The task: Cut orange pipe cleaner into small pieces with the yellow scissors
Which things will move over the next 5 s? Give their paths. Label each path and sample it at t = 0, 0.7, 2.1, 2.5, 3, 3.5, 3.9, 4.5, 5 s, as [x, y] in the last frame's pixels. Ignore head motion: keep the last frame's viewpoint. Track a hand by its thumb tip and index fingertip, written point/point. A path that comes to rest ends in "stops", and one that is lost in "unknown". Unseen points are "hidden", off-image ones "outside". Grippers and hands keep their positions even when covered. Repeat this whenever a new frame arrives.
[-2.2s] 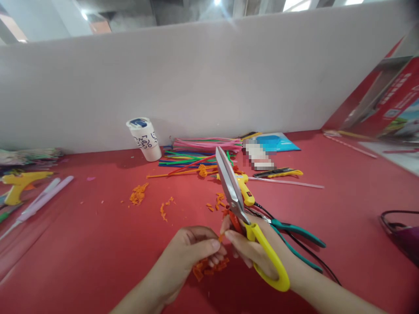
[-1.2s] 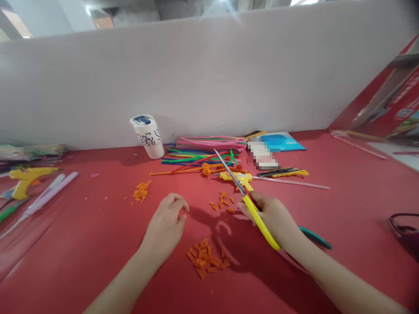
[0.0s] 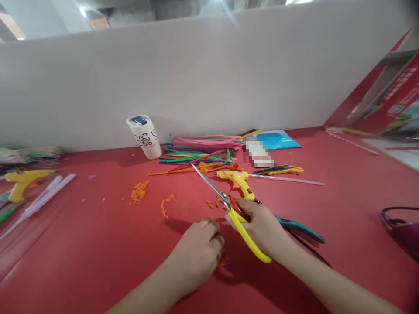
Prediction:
yellow-handled scissors: [230, 210] [227, 224] [223, 235] [222, 234] [222, 233] [222, 230] [236, 223] [230, 224] [228, 227]
short orange pipe cleaner piece: hidden [219, 234] [178, 197] [177, 195] [176, 195] [176, 195] [219, 238] [221, 240] [192, 207]
left hand: [220, 248]/[220, 250] [224, 237]/[219, 238] [180, 200]/[183, 201] [179, 200]/[182, 203] [179, 201]/[182, 204] [179, 200]/[183, 204] [220, 242]/[222, 247] [222, 243]/[221, 242] [193, 212]/[192, 213]
right hand: [230, 218]/[236, 220] [223, 237]/[230, 237] [224, 240]/[232, 231] [223, 240]/[232, 233] [224, 239]/[233, 233] [228, 234]/[235, 231] [220, 235]/[223, 236] [227, 240]/[233, 238] [221, 240]/[238, 236]

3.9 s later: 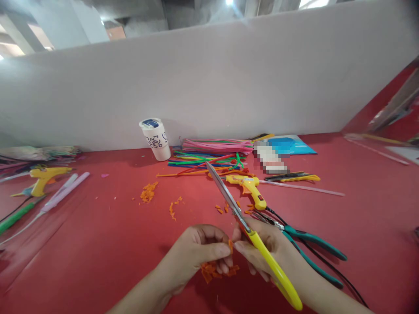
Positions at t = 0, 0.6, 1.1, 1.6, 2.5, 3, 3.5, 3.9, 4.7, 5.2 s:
yellow-handled scissors: [249, 231] [242, 231] [240, 235] [233, 242] [233, 242] [254, 225] [244, 232] [243, 235] [233, 242] [233, 242]
short orange pipe cleaner piece: [230, 246] [232, 248] [203, 212] [191, 203] [184, 200] [234, 248] [233, 248] [208, 218] [190, 201] [187, 199]
left hand: [232, 251]/[234, 255] [234, 251]/[232, 250] [204, 217]/[203, 218] [194, 210]/[195, 210] [192, 206]/[195, 210] [236, 255]/[236, 259] [236, 252]/[233, 251] [210, 224]/[211, 226] [191, 207]/[193, 208] [191, 206]/[194, 210]
right hand: [232, 243]/[235, 244] [239, 249]/[245, 247] [232, 248]/[250, 245] [233, 250]/[241, 245] [233, 249]/[243, 244] [233, 240]/[236, 244] [240, 252]/[245, 250] [233, 248]/[254, 247] [234, 250]/[241, 243] [231, 250]/[241, 246]

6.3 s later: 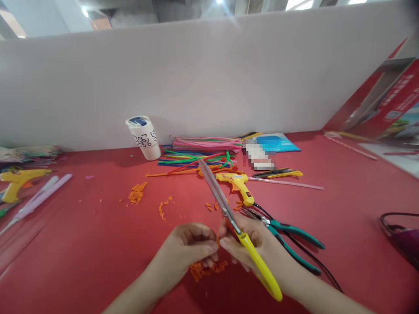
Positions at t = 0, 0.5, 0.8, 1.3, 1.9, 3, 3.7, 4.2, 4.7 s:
yellow-handled scissors: [238, 232] [240, 227] [236, 229] [230, 237] [223, 238] [222, 238] [221, 240] [221, 238] [246, 219]
short orange pipe cleaner piece: [218, 242] [220, 246] [220, 245] [196, 215] [183, 208] [176, 202] [174, 201] [181, 205] [211, 231]
left hand: [220, 246]/[217, 251] [221, 248]/[219, 252] [219, 249]/[221, 250] [197, 219]/[198, 224] [185, 211]/[188, 213] [178, 208]/[181, 211] [178, 208]/[181, 207] [180, 208]/[181, 208] [207, 236]/[207, 242]
right hand: [217, 243]/[223, 241] [221, 239]/[223, 241] [221, 241]/[229, 244] [220, 248]/[236, 243] [224, 241]/[233, 238] [222, 244]/[232, 237] [222, 246]/[230, 239] [217, 244]/[230, 247] [221, 230]/[223, 239]

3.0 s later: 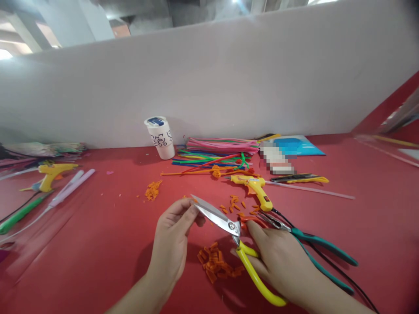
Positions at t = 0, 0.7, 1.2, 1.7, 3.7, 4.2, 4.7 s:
yellow-handled scissors: [239, 242] [238, 244] [237, 241] [268, 224] hidden [240, 242] [242, 243]
short orange pipe cleaner piece: [194, 201] [193, 200] [199, 205] [229, 234] hidden hidden hidden
short orange pipe cleaner piece: hidden hidden hidden hidden [222, 226] [195, 200] [195, 200]
left hand: [197, 207]/[200, 210] [196, 207]/[200, 207] [198, 207]/[200, 208] [225, 238]/[225, 244] [225, 231]/[222, 231] [196, 207]/[198, 210] [199, 208]/[202, 211]
right hand: [239, 248]/[249, 241] [238, 250]/[247, 243] [233, 247]/[247, 251] [240, 233]/[242, 242] unknown

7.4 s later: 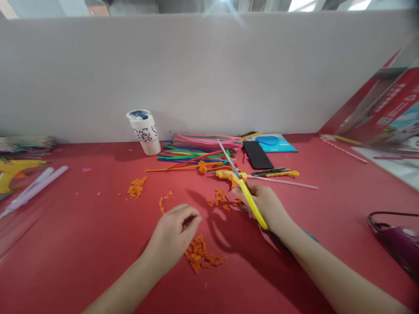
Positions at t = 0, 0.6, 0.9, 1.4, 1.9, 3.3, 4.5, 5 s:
yellow-handled scissors: [241, 181] [239, 198] [235, 203] [223, 223] [224, 228] [222, 234] [231, 224] [234, 224]
short orange pipe cleaner piece: hidden hidden hidden [215, 233] hidden [179, 195] [204, 216] [223, 241]
left hand: [197, 217]/[198, 228] [195, 231]/[201, 237] [197, 234]/[199, 242] [213, 237]/[212, 237] [218, 240]/[219, 243] [182, 201]/[184, 200] [206, 221]/[206, 226] [227, 248]/[224, 251]
right hand: [234, 191]/[239, 196] [235, 208]/[245, 212] [237, 214]/[247, 216] [221, 235]/[231, 237] [220, 238]/[232, 240] [221, 238]/[228, 229] [220, 232]/[232, 238] [221, 239]/[226, 241]

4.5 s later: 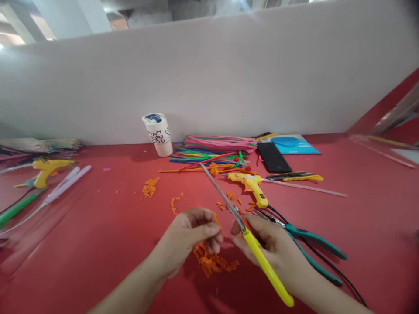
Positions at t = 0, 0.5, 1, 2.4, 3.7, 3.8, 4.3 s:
yellow-handled scissors: [244, 230] [248, 230] [238, 236] [234, 237] stops
short orange pipe cleaner piece: [216, 220] [236, 247] [199, 203] [189, 195] [194, 200] [190, 199] [191, 196]
left hand: [219, 225]/[219, 230] [240, 254]/[237, 257] [201, 208]/[199, 210] [194, 202]/[195, 204] [198, 205]/[197, 207] [194, 204]/[194, 205] [193, 202]/[193, 205]
right hand: [233, 238]/[245, 244] [234, 245]/[239, 247] [231, 248]/[249, 243] [233, 242]/[247, 241] [233, 245]/[246, 242] [233, 243]/[245, 241] [232, 244]/[241, 235]

